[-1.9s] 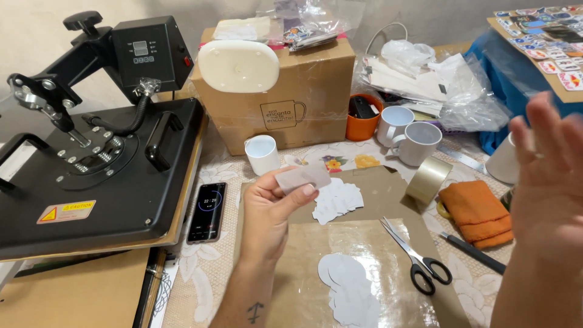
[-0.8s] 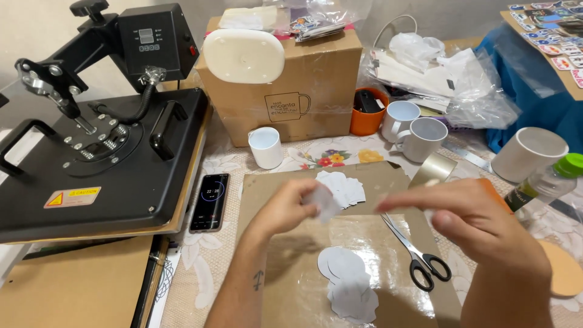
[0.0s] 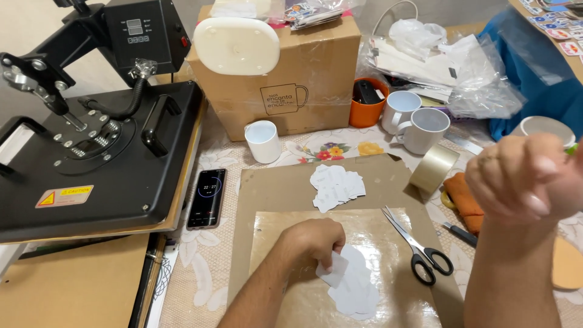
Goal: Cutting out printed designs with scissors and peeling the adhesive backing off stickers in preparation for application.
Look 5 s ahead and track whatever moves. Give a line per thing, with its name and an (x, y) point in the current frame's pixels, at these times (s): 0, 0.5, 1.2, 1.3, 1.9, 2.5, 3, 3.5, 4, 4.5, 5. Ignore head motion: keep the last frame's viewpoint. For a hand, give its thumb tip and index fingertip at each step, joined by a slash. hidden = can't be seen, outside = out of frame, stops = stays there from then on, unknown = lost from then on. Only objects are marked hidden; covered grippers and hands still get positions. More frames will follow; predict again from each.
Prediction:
strip of clear tape: hidden hidden hidden hidden (247, 127) (337, 170) (353, 186) (345, 195) (331, 176) (342, 185) (342, 187)
left hand: (322, 269)/(327, 255) (260, 149)/(261, 150) (248, 135)/(252, 140) (250, 136)/(250, 140) (240, 115)/(240, 115) (326, 180)/(325, 174) (332, 185)/(278, 126) (338, 194)/(334, 195) (320, 187)/(318, 185) (336, 191)/(334, 189) (337, 193)/(337, 190)
right hand: outside/(542, 173) (433, 156)/(424, 164) (267, 148)/(264, 149) (268, 147)/(265, 149) (267, 147)/(265, 149) (355, 186)/(346, 164) (366, 190)/(367, 184) (358, 203)/(353, 197) (398, 228)/(387, 202) (433, 230)/(451, 178) (428, 272)/(419, 245)

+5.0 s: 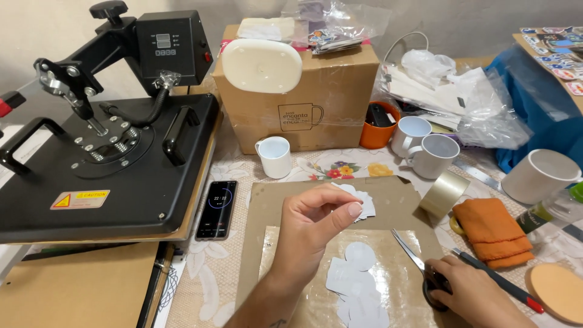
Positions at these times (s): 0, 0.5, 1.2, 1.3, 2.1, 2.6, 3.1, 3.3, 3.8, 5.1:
black-handled scissors: (423, 268) (423, 260) (406, 263) (408, 260) (418, 234) (401, 228) (409, 238) (421, 239) (426, 240) (426, 240)
white rectangular sticker: hidden hidden hidden hidden hidden hidden hidden hidden (354, 207) (392, 223)
strip of clear tape: (364, 202) (376, 207) (378, 208) (378, 207) (361, 197) (355, 200) (356, 198) (334, 185) (301, 183) (393, 223)
left hand: (360, 208)/(359, 205) (369, 215)/(371, 212) (370, 214)/(375, 209) (368, 212)/(375, 208) (359, 204)/(359, 201) (353, 199)/(320, 143) (355, 196)/(312, 144) (331, 189)/(275, 139) (297, 187)/(234, 141) (373, 227)/(357, 168)
right hand: (433, 293)/(424, 265) (433, 281)/(426, 241) (378, 297)/(391, 274) (377, 296)/(387, 269) (382, 256)/(408, 243) (392, 239)/(407, 237) (409, 263)/(408, 246) (441, 265)/(439, 263) (346, 222)/(351, 205) (410, 223)/(409, 202)

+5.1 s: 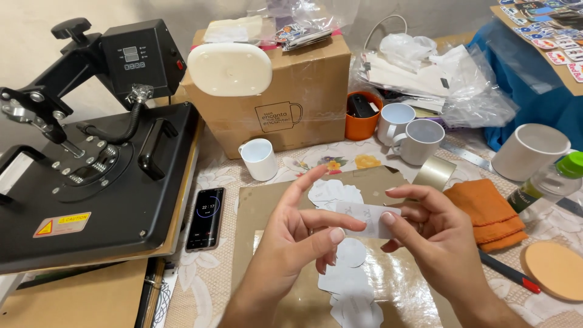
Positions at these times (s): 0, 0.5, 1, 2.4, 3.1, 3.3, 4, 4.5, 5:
white heart-shaped sticker: hidden hidden hidden hidden hidden hidden (344, 208) (368, 211) (368, 214)
small bunch of white cut-out stickers: hidden hidden hidden (334, 194) (338, 182) (340, 187) (332, 192) (334, 194) (333, 201)
left hand: (342, 230)/(327, 168) (346, 229)/(321, 164) (351, 220)/(288, 163) (275, 207)/(254, 165) (297, 178)/(270, 139) (330, 182)/(294, 155) (322, 183)/(303, 156) (321, 185)/(303, 157) (330, 196)/(325, 165)
right hand: (388, 217)/(388, 195) (386, 221)/(391, 196) (378, 225)/(391, 198) (330, 200)/(335, 181) (354, 178)/(355, 175) (360, 183)/(359, 178) (359, 206)/(354, 199) (375, 196)/(364, 190) (381, 201)/(369, 195)

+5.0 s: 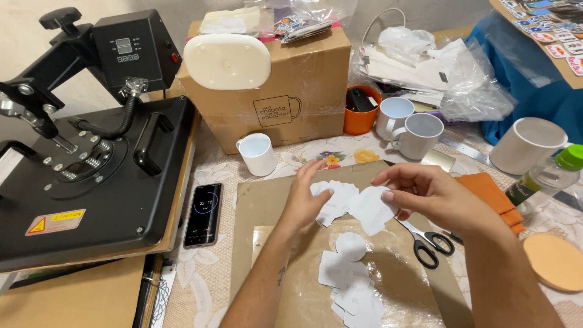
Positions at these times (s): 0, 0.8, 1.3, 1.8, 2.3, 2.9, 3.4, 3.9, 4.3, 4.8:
black-handled scissors: (419, 237) (419, 237) (419, 237) (411, 230) (407, 226) (429, 259) (404, 271) (406, 269) (417, 253) (401, 251)
white heart-shaped sticker: (372, 209) (370, 247) stops
left hand: (330, 190)/(325, 160) (348, 225)/(368, 195) (324, 193)/(315, 156) (353, 205)/(350, 204) (347, 202)/(347, 202) (365, 224)/(364, 221) (379, 229)/(384, 227) (381, 227)/(386, 227) (371, 219)/(371, 220) (363, 212)/(344, 162)
right hand: (384, 195)/(372, 189) (378, 198)/(370, 192) (386, 200)/(385, 199) (378, 213)/(377, 213) (423, 246)/(416, 235) (403, 291)/(405, 246) (380, 305)/(386, 271) (378, 301)/(386, 267) (385, 277)/(403, 253) (406, 255)/(420, 240)

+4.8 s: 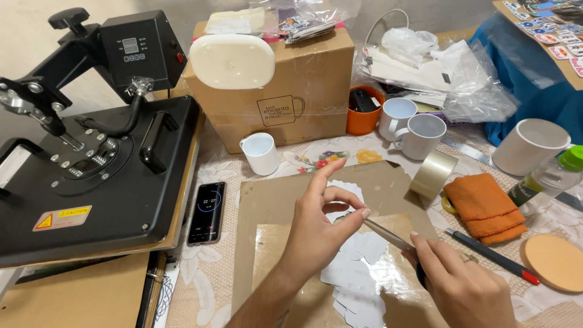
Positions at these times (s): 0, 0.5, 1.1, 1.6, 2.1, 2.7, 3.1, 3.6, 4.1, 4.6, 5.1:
black-handled scissors: (401, 244) (416, 231) (421, 252) stops
white heart-shaped sticker: (372, 247) (372, 247) (369, 238) (367, 212) (392, 201) (399, 200) (397, 196) hidden hidden hidden hidden
white rounded rectangular sticker: hidden hidden hidden hidden hidden hidden hidden hidden hidden (328, 198) (342, 195)
left hand: (364, 209)/(346, 160) (354, 201)/(322, 152) (343, 206)/(304, 149) (345, 215)/(314, 154) (366, 221)/(339, 166) (367, 215)/(337, 162) (373, 220)/(327, 162) (287, 181)/(280, 163) (290, 207)/(272, 157) (303, 183)/(281, 144) (323, 197)/(304, 142)
right hand: (406, 253)/(421, 238) (438, 261)/(427, 235) (374, 258)/(374, 233) (387, 208)/(369, 201) (389, 209)/(371, 194) (383, 222)/(377, 193) (378, 226)/(374, 199) (363, 273)/(349, 256) (335, 217)/(320, 199) (337, 196)/(338, 195) (364, 199)/(356, 182)

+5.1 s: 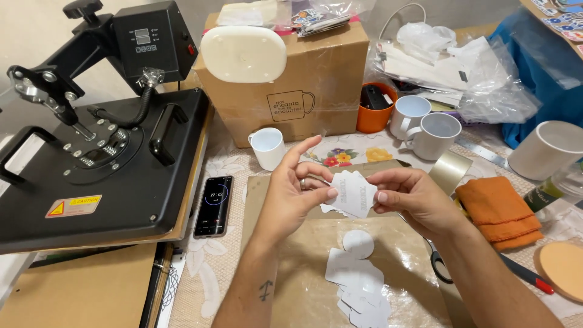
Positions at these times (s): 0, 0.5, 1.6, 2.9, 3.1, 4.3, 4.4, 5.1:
white rounded rectangular sticker: (353, 193) (356, 191) (369, 198) (369, 185) (370, 184) (372, 188) (361, 177) (372, 189)
left hand: (335, 194)/(317, 138) (339, 191)/(319, 134) (353, 203)/(332, 147) (354, 202)/(367, 191) (356, 201)/(368, 190) (358, 197)/(346, 149) (352, 189)/(319, 141) (371, 206)/(348, 161)
right hand: (376, 197)/(368, 180) (379, 191)/(381, 184) (365, 190)/(362, 174) (383, 190)/(364, 181) (385, 189)/(366, 178) (399, 180)/(397, 176) (410, 176)/(410, 169) (378, 199)/(380, 200)

